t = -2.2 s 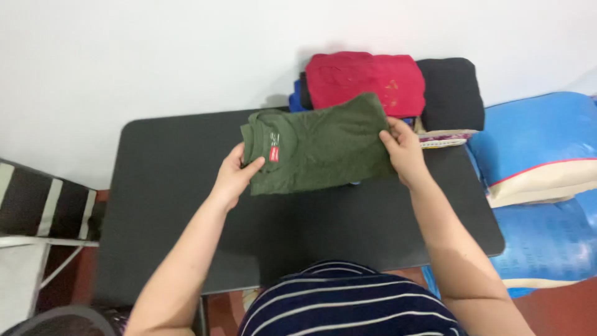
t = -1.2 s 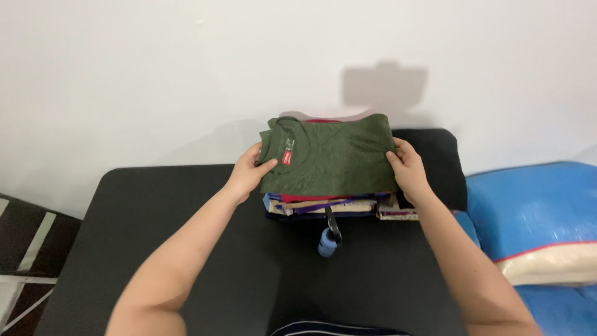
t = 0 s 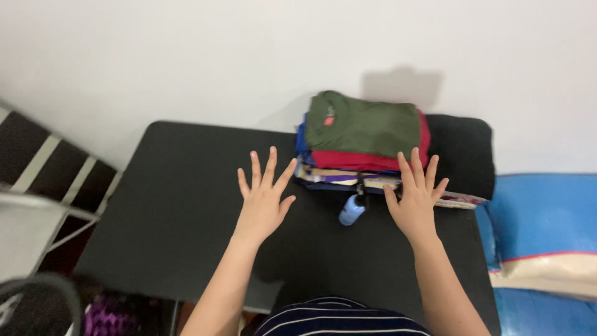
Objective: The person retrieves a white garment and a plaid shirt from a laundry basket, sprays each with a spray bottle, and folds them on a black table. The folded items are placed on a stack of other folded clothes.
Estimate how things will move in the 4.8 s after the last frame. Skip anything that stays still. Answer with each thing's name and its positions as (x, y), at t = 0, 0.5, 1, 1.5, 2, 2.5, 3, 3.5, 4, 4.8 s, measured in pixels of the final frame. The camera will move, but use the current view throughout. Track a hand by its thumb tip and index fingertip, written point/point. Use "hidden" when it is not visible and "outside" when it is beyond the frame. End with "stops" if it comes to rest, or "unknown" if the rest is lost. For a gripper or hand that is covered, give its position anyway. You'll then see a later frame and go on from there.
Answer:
shiny purple garment: (108, 317) (108, 317) (108, 317) (108, 317) (108, 317) (108, 317) (108, 317) (108, 317) outside outside
left hand: (292, 199)/(296, 160) (157, 257)/(138, 222) outside outside outside outside outside outside outside outside
right hand: (386, 188)/(399, 155) (242, 222)/(233, 187) (106, 281)/(80, 246) outside outside outside outside outside outside outside

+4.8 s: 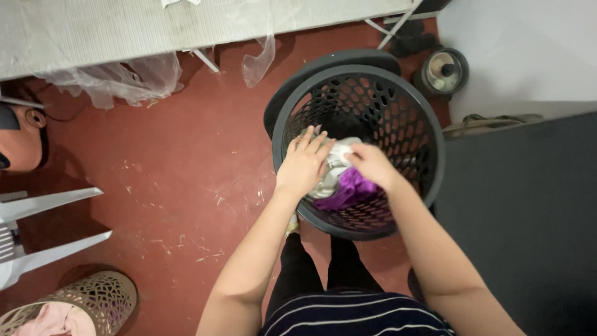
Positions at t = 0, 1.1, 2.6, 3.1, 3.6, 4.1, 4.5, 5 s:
white blouse with gold trim: (336, 164) (354, 133) (540, 275) outside outside outside outside outside
left hand: (324, 161)/(332, 141) (366, 153)/(339, 88) (590, 258)/outside outside outside outside outside outside
right hand: (348, 157)/(347, 153) (356, 143)/(366, 130) outside outside outside outside outside outside

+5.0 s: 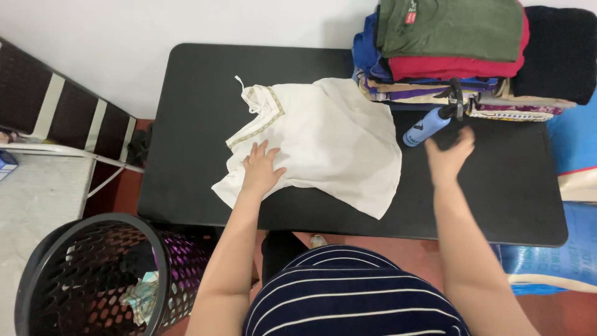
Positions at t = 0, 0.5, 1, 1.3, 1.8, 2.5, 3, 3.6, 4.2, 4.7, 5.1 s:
white blouse with gold trim: (317, 142) (317, 142) (320, 148) (322, 147) (308, 141) (313, 160) (318, 169) (314, 192) (354, 156) (319, 47) (300, 146)
blue spray bottle: (431, 123) (404, 153) (356, 188) (361, 190) (382, 189) (380, 195) (384, 192) (371, 185) (458, 126) (434, 111) (389, 180)
left hand: (284, 170)/(278, 151) (280, 173)/(274, 157) (266, 172)/(259, 174) (279, 170)/(274, 167) (281, 161)/(268, 141) (293, 164)/(291, 158) (293, 163)/(284, 162) (323, 155)/(338, 145) (268, 148)/(268, 138) (211, 52)/(197, 34) (260, 189)/(247, 167)
right hand: (425, 142)/(462, 127) (392, 135)/(403, 117) (329, 180)/(326, 160) (336, 178)/(336, 160) (359, 173)/(364, 157) (362, 180)/(363, 162) (360, 176)/(366, 159) (368, 183)/(347, 129) (466, 105)/(471, 86) (420, 98)/(435, 91) (377, 178)/(367, 150)

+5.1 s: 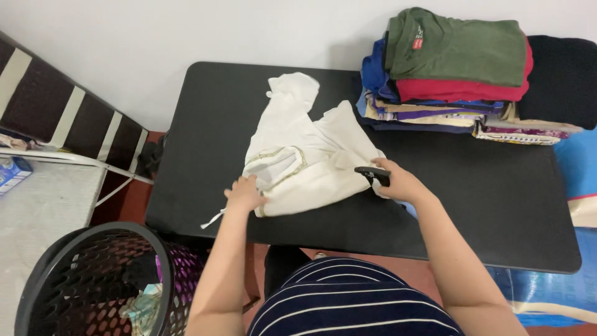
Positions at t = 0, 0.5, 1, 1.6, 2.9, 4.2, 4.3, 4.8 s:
white blouse with gold trim: (308, 159) (311, 163) (312, 164) (311, 172) (301, 160) (291, 162) (289, 160) (288, 157)
blue spray bottle: (396, 193) (391, 189) (384, 198) (385, 206) (383, 207) (414, 167) (417, 165) (411, 170)
left hand: (267, 201)/(255, 179) (289, 194)/(296, 178) (300, 195)/(300, 187) (287, 192)/(274, 188) (293, 197)/(284, 172) (277, 161)/(266, 149) (277, 155)/(264, 142) (287, 169)/(279, 152)
right hand: (383, 191)/(374, 163) (368, 181)/(370, 158) (363, 189)/(358, 166) (362, 197)/(358, 178) (368, 193)/(371, 170) (413, 160)/(439, 149) (415, 157)/(448, 148) (310, 189)/(311, 168)

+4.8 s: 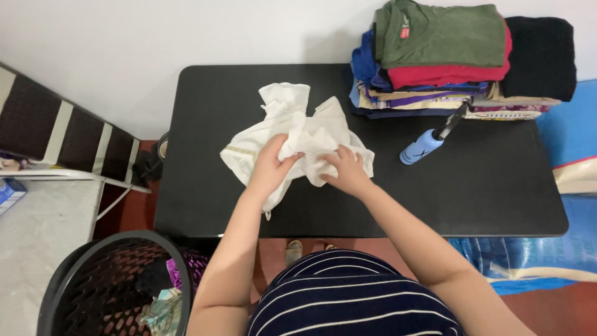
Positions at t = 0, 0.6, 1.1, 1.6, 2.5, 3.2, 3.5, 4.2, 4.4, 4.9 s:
white blouse with gold trim: (298, 147) (308, 158) (313, 173) (305, 82) (302, 127) (310, 156) (314, 152) (314, 152) (314, 152) (321, 151)
left hand: (303, 156)/(293, 140) (261, 161)/(253, 150) (258, 191)/(249, 185) (207, 61)/(202, 31) (269, 191)/(269, 170) (257, 180)/(257, 165) (256, 189)/(245, 173) (260, 123)/(256, 118) (250, 113)/(243, 107) (236, 93)/(233, 93)
right hand: (322, 179)/(321, 158) (370, 180)/(362, 163) (394, 203)/(387, 195) (415, 63)/(418, 44) (389, 184)/(379, 177) (360, 187)/(356, 172) (367, 187)/(373, 171) (364, 134)/(365, 127) (367, 116)/(368, 106) (372, 97)/(374, 93)

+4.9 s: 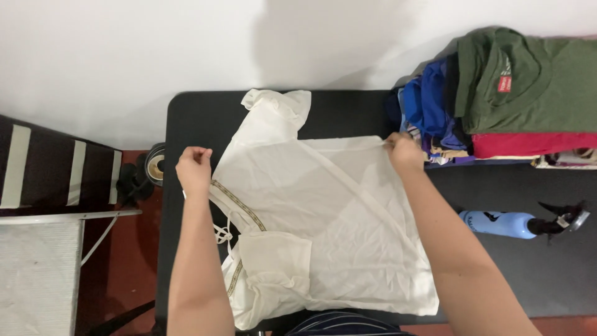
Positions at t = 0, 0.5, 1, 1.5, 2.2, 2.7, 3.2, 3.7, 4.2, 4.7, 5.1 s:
white blouse with gold trim: (322, 219) (319, 212) (304, 217) (304, 217) (304, 217) (303, 221) (303, 218) (302, 205) (295, 218) (295, 224) (295, 224)
left hand: (209, 153)/(204, 154) (199, 154)/(197, 155) (283, 189)/(275, 167) (307, 225)/(299, 196) (281, 319)/(278, 270) (223, 306)/(223, 288) (225, 225)/(229, 204) (231, 237)/(214, 232) (204, 248)/(195, 244) (273, 255)/(264, 231) (272, 257)/(266, 233)
right hand: (386, 149)/(388, 143) (401, 125)/(404, 127) (319, 217)/(320, 190) (339, 229)/(343, 206) (355, 287)/(358, 264) (410, 293)/(405, 284) (413, 220)/(411, 215) (391, 231)/(398, 229) (406, 223)/(403, 220) (325, 245)/(324, 220) (370, 232)/(378, 210)

